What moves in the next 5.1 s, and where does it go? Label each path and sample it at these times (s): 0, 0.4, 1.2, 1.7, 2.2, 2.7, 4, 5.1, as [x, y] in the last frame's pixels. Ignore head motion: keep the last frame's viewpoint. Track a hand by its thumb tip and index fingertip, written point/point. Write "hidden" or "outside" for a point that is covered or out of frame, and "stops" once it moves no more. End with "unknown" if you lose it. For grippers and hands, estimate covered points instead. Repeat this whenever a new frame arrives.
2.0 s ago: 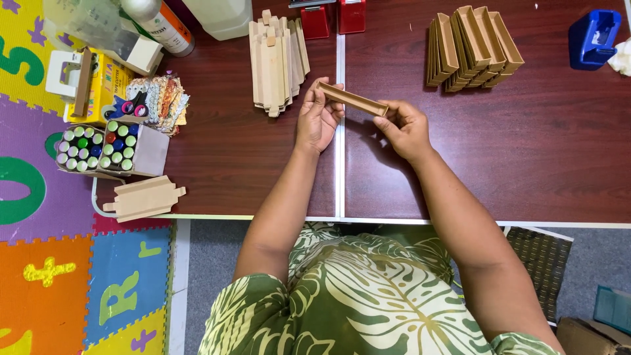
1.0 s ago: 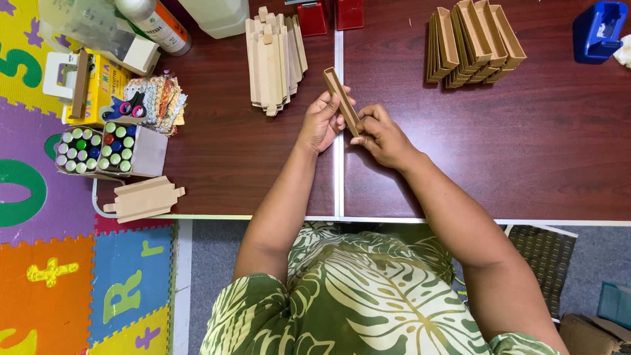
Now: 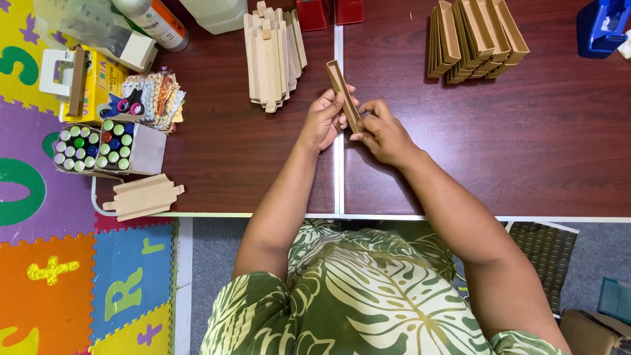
folded brown cardboard tray: [345, 96] [341, 98] [360, 94] [357, 98] [365, 98] [367, 95] outside [512, 17]
left hand: [342, 92]/[351, 89] [341, 93]/[344, 90] [328, 86]/[329, 83] [323, 84]/[327, 83] [331, 87]/[336, 87] [335, 89]/[339, 87] [340, 90]/[343, 89] [340, 91]/[343, 89]
right hand: [352, 135]/[359, 130] [361, 121]/[367, 113] [386, 100]/[390, 89] [380, 109]/[383, 98] [389, 106]/[394, 96] [395, 98]/[402, 88] [522, 44]/[524, 46] [523, 42]/[528, 40]

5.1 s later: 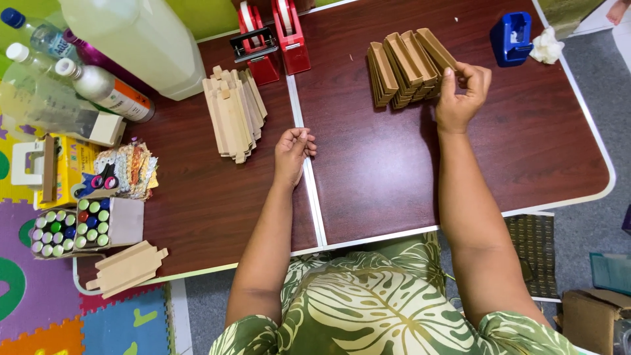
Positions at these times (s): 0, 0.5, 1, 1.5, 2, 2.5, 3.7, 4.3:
creased cardboard tray blank with end tabs: [232, 121] [232, 121] [232, 121] [236, 120] [234, 113] [250, 104] [321, 138] [327, 144]
left hand: [306, 133]/[308, 131] [306, 134]/[308, 132] [304, 134]/[307, 132] [263, 133]/[251, 130] [244, 137]/[243, 138] [255, 140]/[259, 144] [301, 137]/[301, 127] [311, 141]/[309, 133]
right hand: [451, 69]/[455, 66] [443, 78]/[449, 66] [330, 152]/[339, 151] [336, 150]/[343, 148] [337, 147]/[344, 144] [337, 146]/[343, 144] [346, 140]/[345, 134] [355, 143]/[347, 137]

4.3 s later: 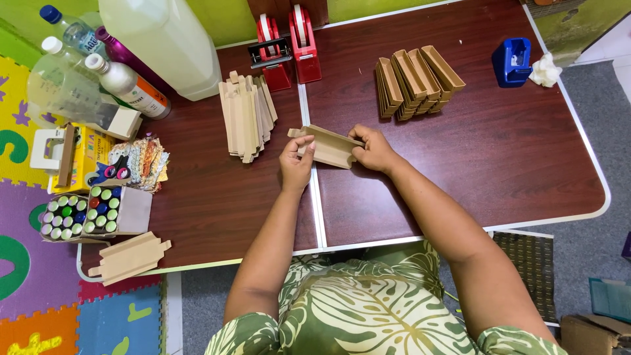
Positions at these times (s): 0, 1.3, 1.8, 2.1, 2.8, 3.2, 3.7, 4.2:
creased cardboard tray blank with end tabs: [329, 147] [319, 139] [324, 140] [323, 135] [333, 151] [332, 139] [321, 140] [321, 144]
left hand: [314, 143]/[313, 135] [299, 138]/[281, 120] [300, 138]/[286, 122] [307, 141]/[278, 122] [308, 137]/[311, 143] [317, 147]/[315, 138] [311, 139]/[312, 134] [315, 139]/[315, 142]
right hand: [356, 148]/[348, 142] [353, 141]/[351, 134] [353, 140]/[352, 131] [354, 135]/[354, 128] [344, 144]/[353, 149] [350, 136]/[349, 133] [330, 146]/[325, 130] [327, 151]/[323, 132]

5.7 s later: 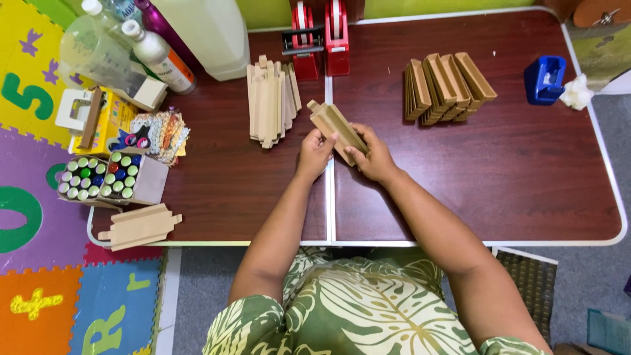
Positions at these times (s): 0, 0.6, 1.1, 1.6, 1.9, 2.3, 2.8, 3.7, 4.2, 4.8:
creased cardboard tray blank with end tabs: [338, 133] [334, 134] [337, 137] [337, 137] [335, 139] [334, 144] [325, 139] [321, 134] [338, 145] [337, 141]
left hand: [337, 132]/[334, 137] [336, 136]/[334, 134] [335, 132]/[335, 135] [340, 133]/[337, 133] [340, 128]/[337, 131] [327, 127]/[325, 131] [312, 122]/[312, 124] [303, 120]/[303, 126] [330, 130]/[327, 133] [327, 128]/[329, 132]
right hand: [347, 146]/[350, 123] [339, 162]/[334, 139] [343, 151]/[337, 138] [343, 148]/[338, 140] [342, 149]/[344, 134] [341, 150]/[339, 140] [341, 151]/[337, 143] [346, 146]/[351, 138] [347, 149]/[345, 140] [346, 151]/[342, 138]

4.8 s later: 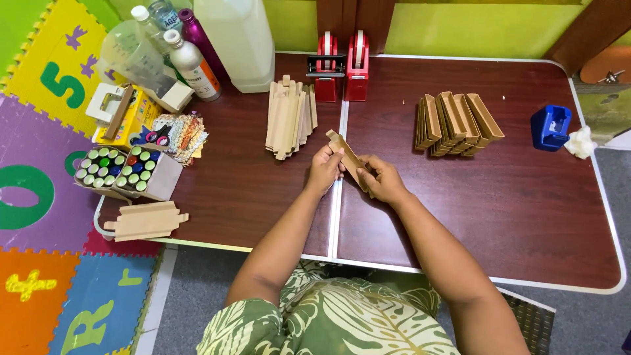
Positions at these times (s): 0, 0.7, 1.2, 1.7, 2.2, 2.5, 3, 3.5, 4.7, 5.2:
creased cardboard tray blank with end tabs: [351, 162] [347, 157] [347, 154] [342, 154] [334, 146] [333, 145] [335, 145] [333, 146] [352, 160] [356, 165]
left hand: [343, 148]/[343, 153] [340, 149]/[341, 151] [339, 146]/[346, 145] [328, 141]/[333, 140] [329, 143]/[332, 142] [328, 141]/[334, 139] [332, 140]/[332, 143] [332, 142]/[337, 145] [350, 156]/[356, 155] [353, 162]/[360, 160]
right hand: [359, 172]/[356, 159] [349, 179]/[351, 161] [352, 174]/[351, 158] [355, 172]/[353, 161] [357, 172]/[358, 159] [357, 172]/[361, 161] [361, 168]/[364, 155] [352, 171]/[353, 167] [358, 171]/[370, 141] [370, 158]/[382, 139]

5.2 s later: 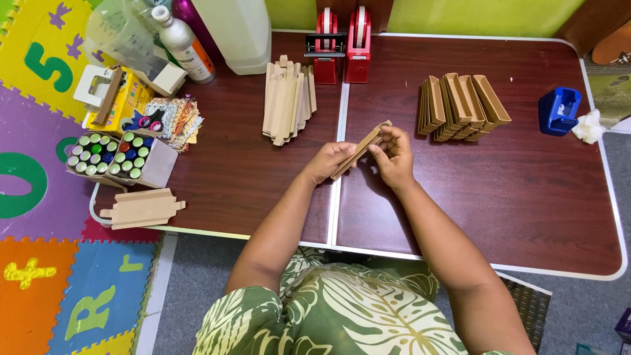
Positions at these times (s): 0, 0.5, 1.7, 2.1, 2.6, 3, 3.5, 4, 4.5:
right hand: [373, 144]/[385, 124] [369, 144]/[376, 130] [368, 147]/[379, 131] [379, 142]/[376, 137] [376, 141]/[376, 139] [380, 143]/[379, 141] [379, 142]/[379, 140] [377, 143]/[378, 138] [375, 142]/[379, 134]

